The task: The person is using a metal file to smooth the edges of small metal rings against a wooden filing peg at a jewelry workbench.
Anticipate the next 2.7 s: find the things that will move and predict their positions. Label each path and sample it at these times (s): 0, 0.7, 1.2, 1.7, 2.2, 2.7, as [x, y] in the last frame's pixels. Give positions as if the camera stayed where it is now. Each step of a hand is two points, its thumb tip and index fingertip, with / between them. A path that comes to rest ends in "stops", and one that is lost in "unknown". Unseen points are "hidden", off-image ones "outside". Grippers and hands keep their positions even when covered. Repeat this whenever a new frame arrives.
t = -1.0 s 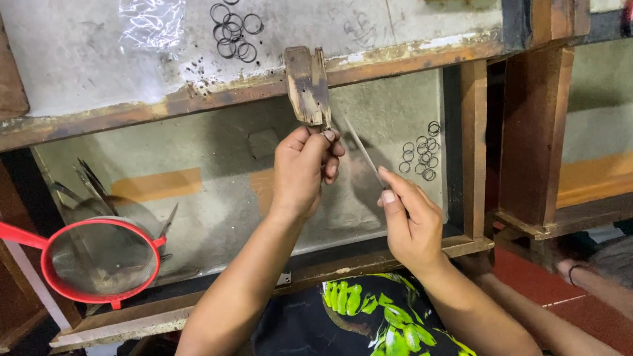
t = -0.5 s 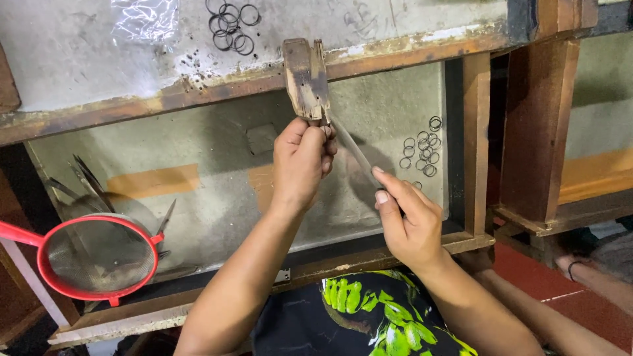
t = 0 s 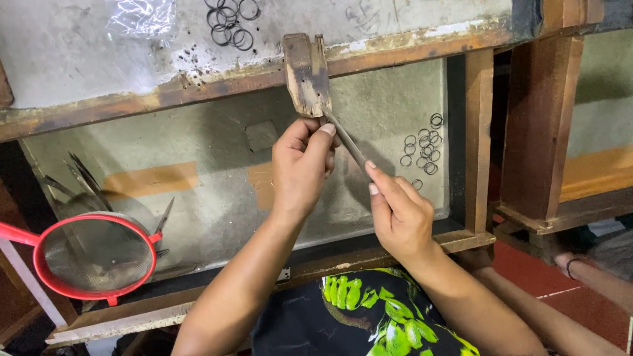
flat metal file: [353, 149] [362, 161] [357, 161] [345, 131] [354, 150] [333, 108]
right hand: [376, 186]/[366, 166] [384, 195]/[377, 177] [379, 194]/[372, 175] [368, 171]/[360, 149] [375, 186]/[368, 167] [357, 149]/[353, 127]

